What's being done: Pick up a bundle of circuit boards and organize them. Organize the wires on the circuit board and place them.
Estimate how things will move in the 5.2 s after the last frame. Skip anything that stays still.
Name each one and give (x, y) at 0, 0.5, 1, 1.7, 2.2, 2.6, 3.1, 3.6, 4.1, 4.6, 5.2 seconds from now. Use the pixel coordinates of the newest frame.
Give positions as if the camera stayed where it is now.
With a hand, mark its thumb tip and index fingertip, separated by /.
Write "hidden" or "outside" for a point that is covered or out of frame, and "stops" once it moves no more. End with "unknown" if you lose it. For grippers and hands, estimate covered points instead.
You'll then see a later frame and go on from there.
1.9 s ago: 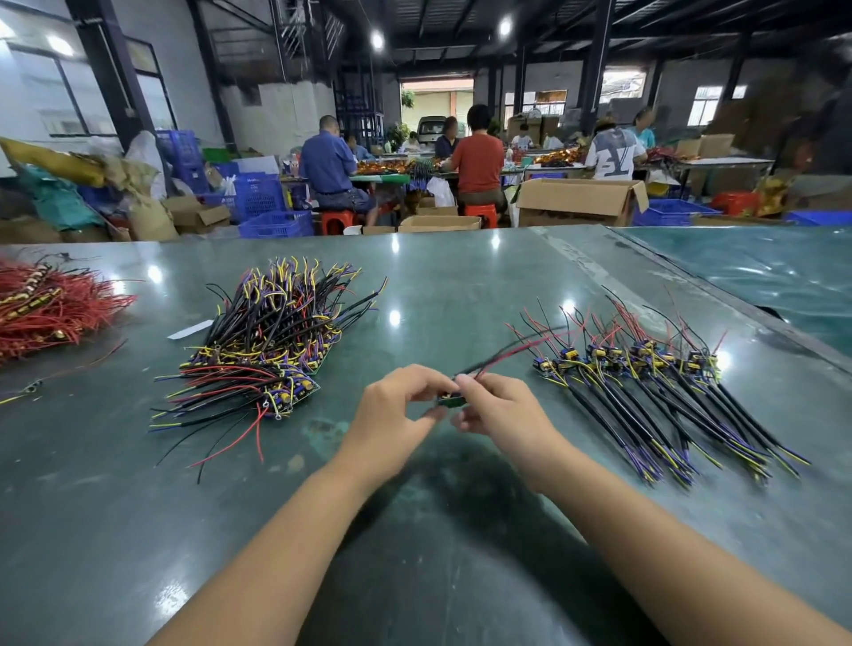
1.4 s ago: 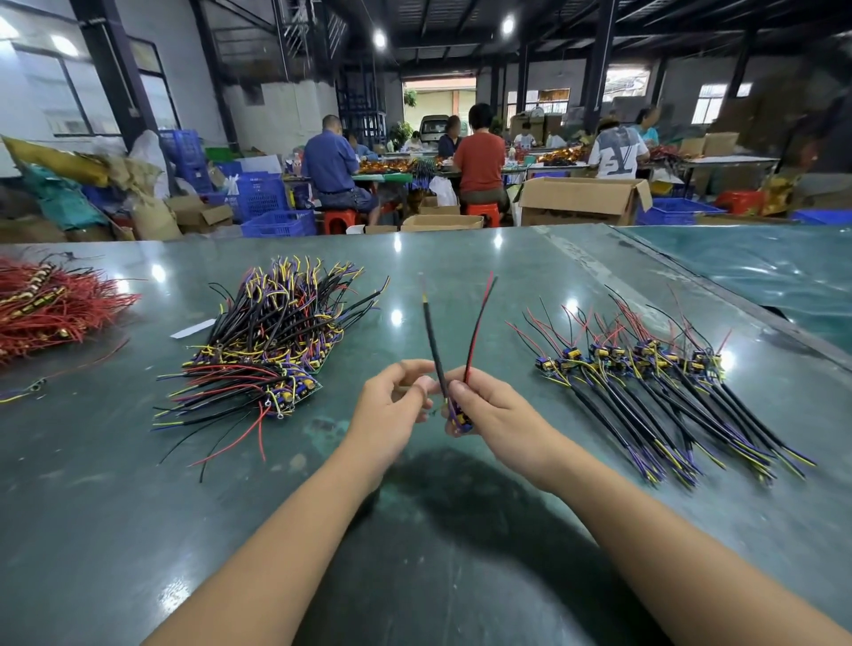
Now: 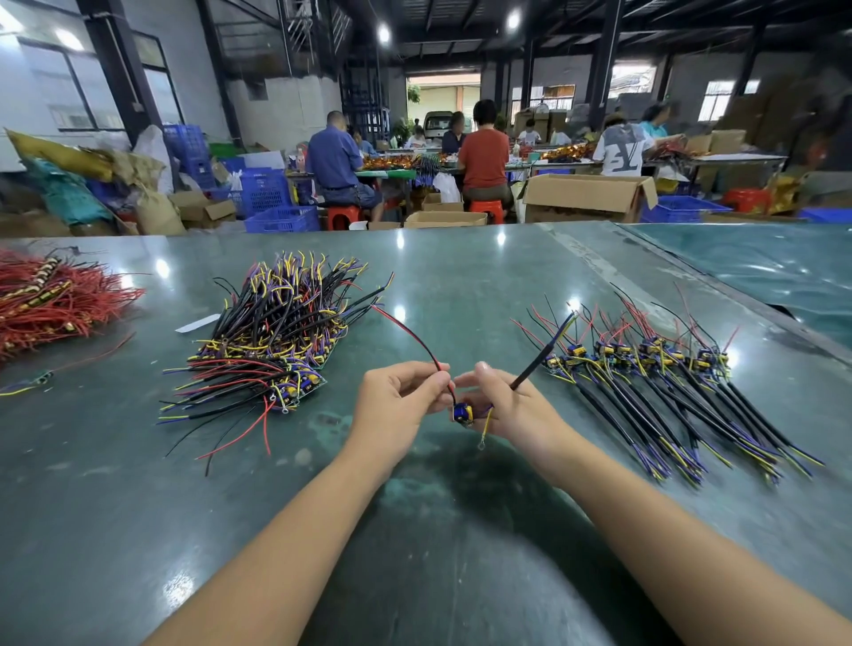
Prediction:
small circuit board with wires: (463, 413) (472, 388) (450, 406) (468, 398) (490, 382) (498, 372) (481, 400) (456, 405) (449, 374) (443, 377) (433, 384)
left hand: (441, 376)/(449, 372) (436, 375)/(442, 385) (435, 371)/(422, 420) (368, 341)/(384, 388) (406, 345)/(423, 345) (346, 330)/(409, 334) (384, 353)/(399, 381) (442, 378)/(464, 388) (448, 376)/(444, 365) (462, 376)/(462, 365) (457, 394)/(449, 376)
right hand: (471, 370)/(448, 388) (469, 377)/(465, 379) (445, 401)/(443, 382) (463, 395)/(471, 382) (487, 374)/(492, 366) (496, 362)/(501, 362) (479, 395)/(478, 398) (459, 394)/(464, 399) (485, 373)/(485, 371) (484, 369)/(484, 366) (489, 363)/(496, 355)

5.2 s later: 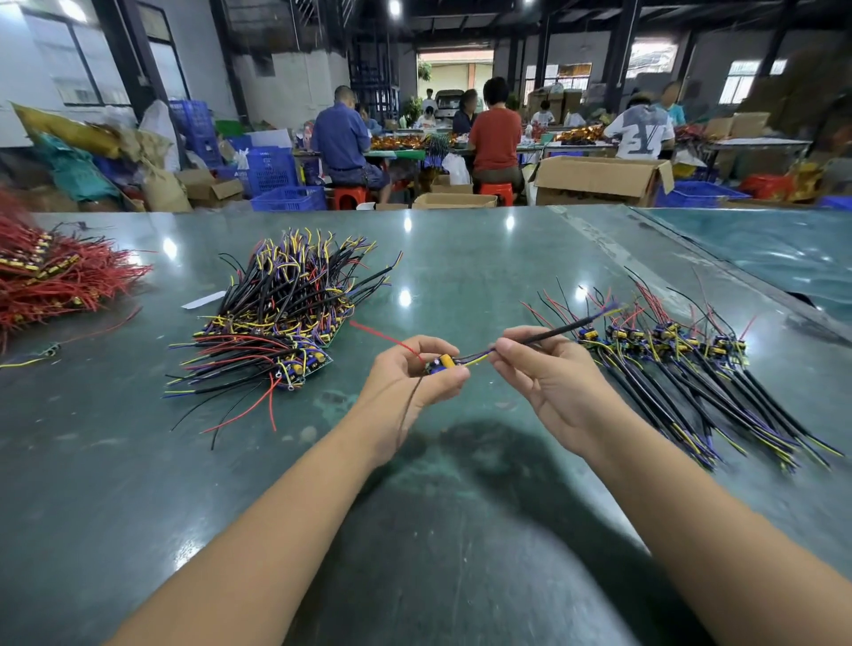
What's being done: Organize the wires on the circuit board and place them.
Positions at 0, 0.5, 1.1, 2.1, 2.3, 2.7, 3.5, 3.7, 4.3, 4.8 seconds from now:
small circuit board with wires: (441, 364) (427, 350) (410, 353) (421, 351) (423, 353) (535, 263) hidden hidden hidden hidden
panel of joined wired circuit boards: (300, 364) (300, 364) (300, 364) (300, 364) (300, 364) (300, 364) (300, 357) (318, 348) (480, 372) (465, 349)
left hand: (464, 375)/(457, 356) (454, 357)/(443, 341) (439, 366)/(426, 346) (391, 314)/(429, 332) (325, 307)/(368, 314) (326, 316)/(361, 329) (305, 363)/(288, 345) (322, 359)/(313, 348) (458, 385)/(463, 358) (442, 344)/(463, 349)
right hand: (498, 344)/(506, 336) (492, 342)/(506, 328) (570, 323)/(547, 321) (479, 359)/(464, 355) (482, 361)/(466, 356) (585, 300)/(574, 289) (548, 351)/(537, 340) (526, 358)/(510, 351) (485, 366)/(480, 357) (469, 360)/(481, 335)

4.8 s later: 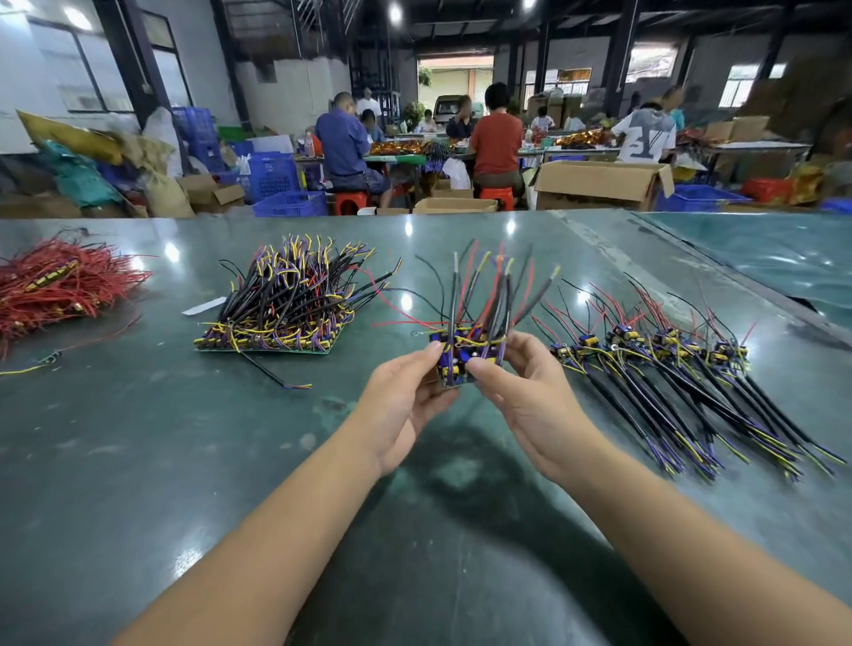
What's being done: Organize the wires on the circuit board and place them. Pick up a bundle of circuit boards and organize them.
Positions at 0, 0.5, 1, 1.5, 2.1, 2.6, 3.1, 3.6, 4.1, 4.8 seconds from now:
panel of joined wired circuit boards: (466, 356) (461, 374) (460, 379) (424, 360) (266, 370) stops
small circuit board with wires: hidden hidden (489, 366) (493, 354) (473, 362) (461, 372) (456, 382) (461, 382) (463, 393) (452, 394)
small circuit board with wires: hidden hidden (484, 398) (490, 387) (473, 397) (465, 410) (469, 413) (478, 410) (475, 421) (468, 422)
left hand: (443, 350)/(464, 355) (453, 373)/(459, 361) (442, 373)/(460, 364) (423, 356)/(433, 350) (398, 343)/(418, 341) (449, 363)/(460, 361) (450, 373)/(456, 372) (454, 374)/(468, 372) (462, 382)/(477, 384) (449, 388)/(460, 384)
right hand: (470, 366)/(482, 341) (475, 373)/(461, 362) (482, 380)/(461, 368) (489, 377)/(482, 368) (466, 386)/(457, 372) (459, 404)/(464, 359) (456, 394)/(451, 411) (466, 399)/(469, 417) (463, 404)/(465, 421) (457, 410)/(461, 425)

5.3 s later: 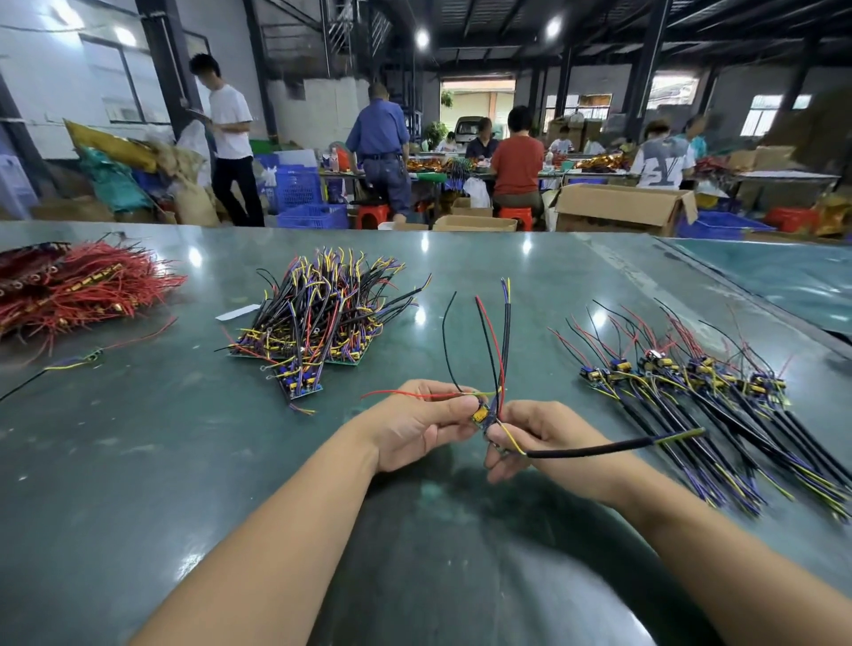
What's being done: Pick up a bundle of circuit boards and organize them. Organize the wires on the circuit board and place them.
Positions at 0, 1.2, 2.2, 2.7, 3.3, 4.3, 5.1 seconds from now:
small circuit board with wires: (481, 412) (431, 349) (468, 367) (488, 378) (488, 373) (480, 387) (489, 422)
small circuit board with wires: (503, 445) (498, 393) stops
left hand: (477, 405)/(491, 401) (444, 348)/(453, 323) (448, 342)/(471, 345) (467, 359)/(486, 355) (471, 371)/(478, 364) (459, 344)/(492, 361) (403, 329)/(436, 361)
right hand: (486, 428)/(484, 444) (515, 365)/(496, 386) (538, 352)/(493, 371) (507, 381)/(495, 376) (492, 385)/(498, 380) (489, 391)/(484, 400) (500, 427)/(498, 438)

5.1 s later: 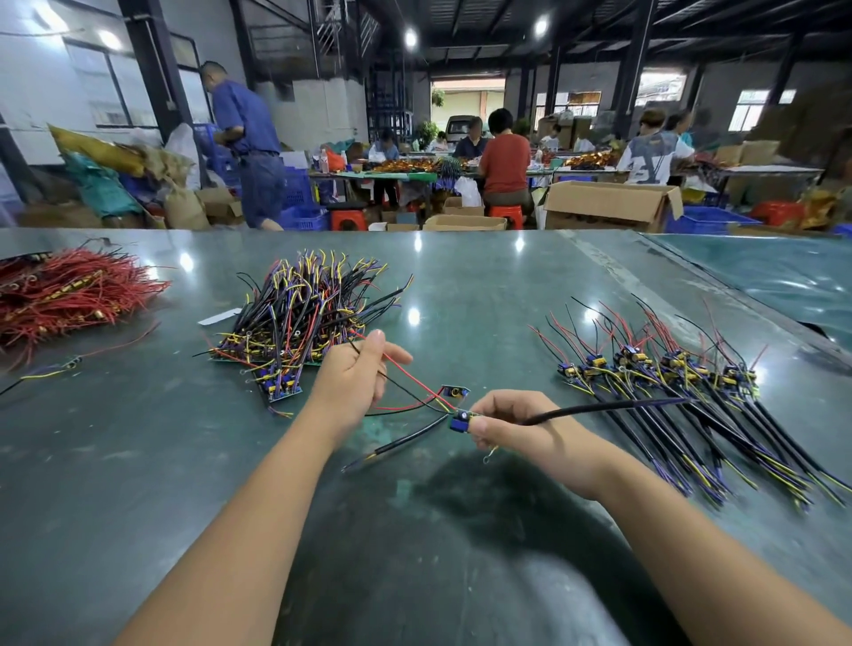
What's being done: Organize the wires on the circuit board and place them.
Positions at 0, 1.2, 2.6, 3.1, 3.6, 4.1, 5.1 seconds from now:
small circuit board with wires: (462, 421) (463, 388) (442, 390) (424, 385) (421, 389) (433, 389) (437, 362)
left hand: (378, 331)/(411, 362) (454, 381)/(460, 379) (472, 396)/(458, 385) (461, 393)/(450, 382) (442, 396)/(434, 387) (454, 401)/(446, 389) (438, 377)/(446, 342)
right hand: (470, 425)/(469, 437) (482, 393)/(472, 387) (484, 381)/(496, 371) (480, 373)/(484, 370) (569, 343)/(533, 348) (587, 344)/(575, 358) (485, 373)/(482, 376)

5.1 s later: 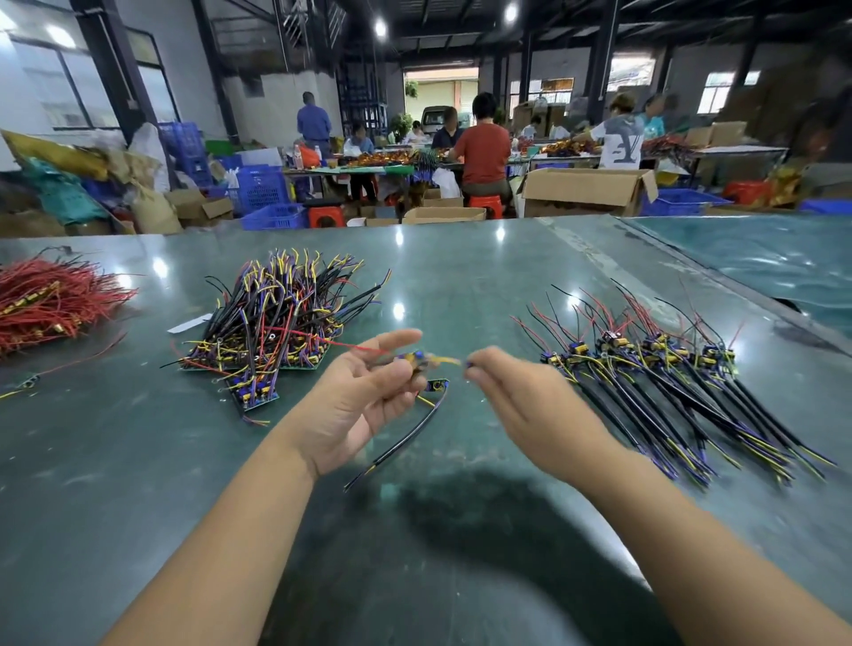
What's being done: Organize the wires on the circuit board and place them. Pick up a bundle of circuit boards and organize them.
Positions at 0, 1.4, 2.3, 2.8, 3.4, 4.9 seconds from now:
small circuit board with wires: (435, 385) (437, 362) (470, 397) (503, 374) (458, 394) (458, 378)
left hand: (415, 377)/(424, 340) (406, 381)/(422, 377) (407, 416)/(413, 407) (374, 370)/(376, 363) (442, 372)/(459, 381) (358, 326)/(408, 325)
right hand: (467, 369)/(463, 372) (461, 416)/(436, 353) (460, 403)/(501, 406) (507, 364)/(544, 378) (461, 384)/(503, 399) (469, 375)/(508, 386)

